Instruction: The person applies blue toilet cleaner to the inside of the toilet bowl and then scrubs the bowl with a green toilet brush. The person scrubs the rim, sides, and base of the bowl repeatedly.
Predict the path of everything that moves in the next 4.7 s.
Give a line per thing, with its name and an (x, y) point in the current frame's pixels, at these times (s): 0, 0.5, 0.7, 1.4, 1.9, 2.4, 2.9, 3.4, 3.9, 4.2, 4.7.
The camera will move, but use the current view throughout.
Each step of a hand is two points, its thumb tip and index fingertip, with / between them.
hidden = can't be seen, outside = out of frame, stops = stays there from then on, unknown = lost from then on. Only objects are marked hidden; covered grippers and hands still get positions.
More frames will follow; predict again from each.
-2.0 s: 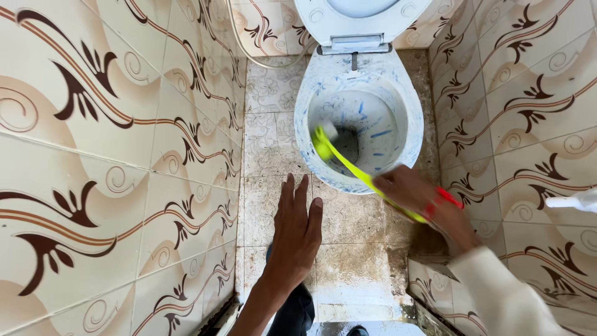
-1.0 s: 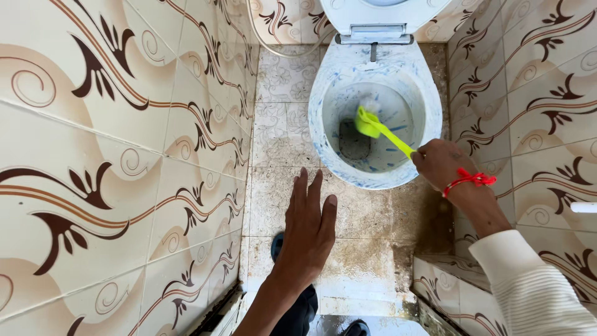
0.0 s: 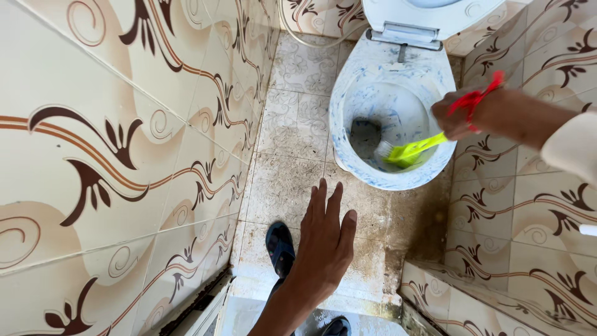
neon green toilet brush: (424, 145) (416, 149) (418, 143) (420, 149) (441, 118) (459, 145) (413, 81) (432, 105) (424, 130) (413, 136) (419, 159)
left hand: (353, 216)/(340, 187) (352, 213)/(341, 184) (353, 211)/(340, 182) (359, 219)/(346, 187) (364, 222)/(352, 189) (360, 212)/(347, 184) (361, 224)/(352, 193) (360, 223)/(346, 193) (358, 222)/(345, 194) (359, 225)/(345, 194) (359, 228)/(347, 194)
right hand: (455, 129)/(451, 126) (452, 139)/(454, 128) (438, 137)/(455, 142) (444, 139)/(460, 142) (470, 123)/(472, 119) (495, 106)/(493, 104) (443, 89)/(449, 90) (442, 129)/(438, 120) (449, 135)/(459, 144) (439, 153)/(442, 152) (443, 164)/(440, 174)

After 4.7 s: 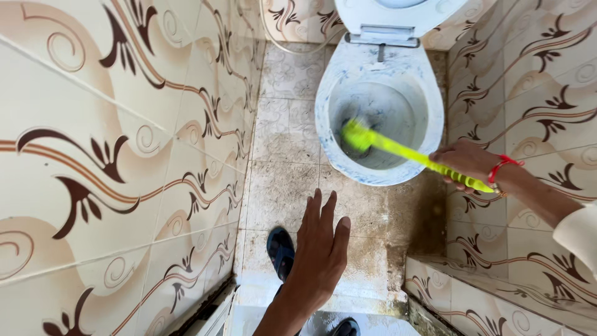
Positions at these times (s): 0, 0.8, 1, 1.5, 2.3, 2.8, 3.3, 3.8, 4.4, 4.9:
neon green toilet brush: (410, 155) (407, 172) (385, 149) (413, 149) (391, 130) (414, 92) (430, 133) (429, 133) (439, 67) (430, 140)
left hand: (348, 230)/(336, 196) (352, 214)/(341, 187) (359, 213)/(346, 184) (358, 224)/(355, 193) (352, 214)/(341, 189) (359, 228)/(345, 198) (383, 190)/(366, 159) (361, 164)/(366, 136) (343, 171)/(354, 148) (351, 196)/(343, 169)
right hand: (434, 158)/(432, 169) (412, 169)/(407, 171) (393, 148)/(389, 149) (417, 144)/(421, 157) (397, 133)/(401, 145) (443, 96)/(442, 93) (442, 126)/(452, 132) (437, 122)/(443, 123) (451, 81)/(450, 77) (443, 156)/(442, 167)

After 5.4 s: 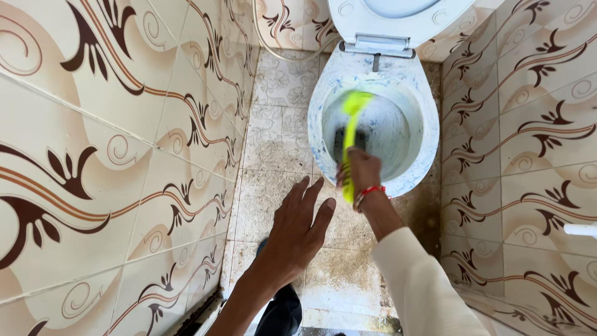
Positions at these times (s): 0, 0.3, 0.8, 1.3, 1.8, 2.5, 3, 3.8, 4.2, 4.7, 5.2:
neon green toilet brush: (350, 140) (383, 144) (377, 176) (407, 145) (387, 175) (418, 166) (393, 160) (356, 139) (364, 146) (363, 158) (367, 154)
left hand: (326, 216)/(320, 186) (324, 203)/(316, 179) (325, 201)/(316, 180) (346, 215)/(343, 189) (338, 194)/(338, 167) (333, 199)/(323, 178) (329, 202)/(326, 173) (330, 217)/(322, 186) (329, 202)/(320, 179) (336, 218)/(331, 186) (337, 211)/(326, 185)
right hand: (350, 153)/(343, 159) (383, 151)/(373, 156) (388, 182)/(382, 183) (418, 154)/(421, 149) (408, 175)/(419, 182) (431, 165)/(440, 168) (416, 148)/(424, 146) (358, 147)/(356, 157) (370, 156)/(366, 163) (374, 164)/(375, 174) (379, 163)/(374, 165)

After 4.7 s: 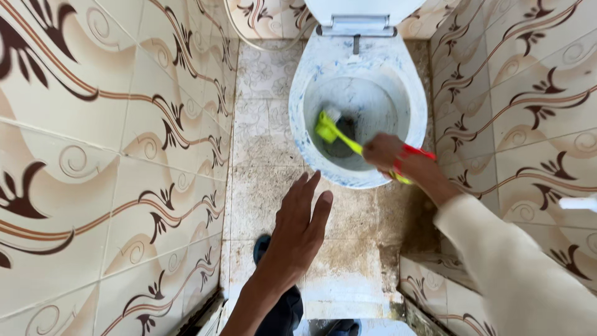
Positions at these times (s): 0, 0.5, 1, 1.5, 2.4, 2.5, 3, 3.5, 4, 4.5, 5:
neon green toilet brush: (356, 147) (361, 143) (363, 126) (369, 94) (396, 118) (398, 132) (399, 164) (409, 214) (392, 234) (383, 237) (401, 193)
left hand: (328, 213)/(322, 180) (329, 206)/(318, 179) (332, 206)/(322, 181) (326, 213)/(316, 189) (331, 207)/(313, 177) (342, 195)/(326, 161) (358, 194)/(337, 155) (348, 230)/(328, 193) (332, 275)/(312, 238) (369, 273)/(347, 230) (374, 257)/(350, 216)
right hand: (368, 154)/(369, 163) (373, 152)/(369, 154) (382, 133)/(383, 134) (382, 93)/(389, 92) (414, 122)/(415, 120) (419, 130)/(421, 128) (411, 189)/(406, 174) (419, 262)/(424, 237) (385, 310)/(399, 283) (397, 325)/(407, 293) (398, 267)/(410, 243)

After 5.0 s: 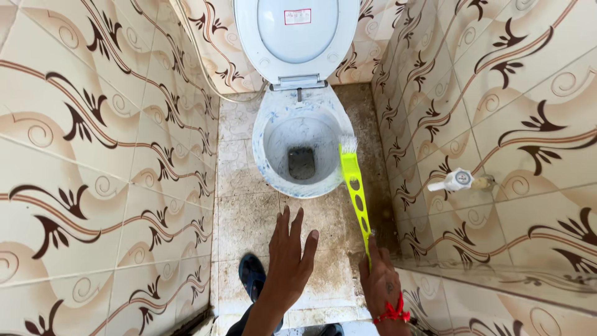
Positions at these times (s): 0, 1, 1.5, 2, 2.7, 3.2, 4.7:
neon green toilet brush: (357, 196) (359, 149) (362, 149) (291, 132) (327, 130) (287, 150) (350, 240)
left hand: (314, 237)/(299, 211) (313, 206)/(301, 182) (307, 205)/(296, 181) (292, 199)/(281, 176) (269, 200)/(258, 179) (268, 209)/(255, 187) (291, 249)/(280, 226)
right hand: (365, 260)/(372, 238) (362, 183)/(367, 180) (366, 186)/(370, 181) (299, 170)/(305, 161) (319, 171)/(327, 158) (310, 188)/(310, 171) (368, 307)/(372, 284)

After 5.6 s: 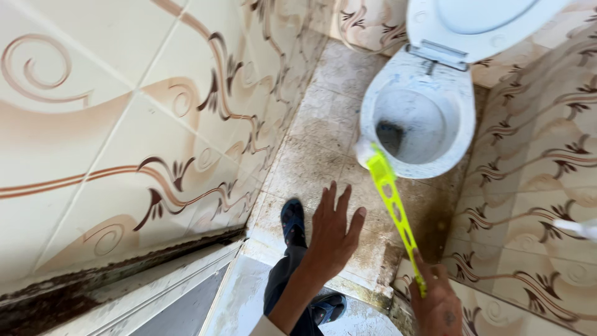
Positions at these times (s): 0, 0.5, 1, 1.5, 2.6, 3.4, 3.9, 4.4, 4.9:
neon green toilet brush: (395, 207) (385, 174) (374, 167) (367, 103) (355, 153) (360, 232) (351, 203) (366, 203) (400, 162)
left hand: (363, 214)/(349, 187) (342, 197)/(331, 178) (340, 186)/(331, 172) (333, 178)/(325, 162) (342, 176)/(334, 158) (356, 183)/(348, 166) (365, 191)/(361, 168) (371, 193)/(365, 172) (375, 186)/(369, 165)
right hand: (411, 280)/(414, 250) (372, 239)/(382, 235) (367, 220)/(372, 216) (358, 140)/(355, 141) (357, 202)/(361, 195) (357, 263)/(354, 260) (332, 238)/(329, 226) (352, 231)/(351, 220) (391, 187)/(390, 181)

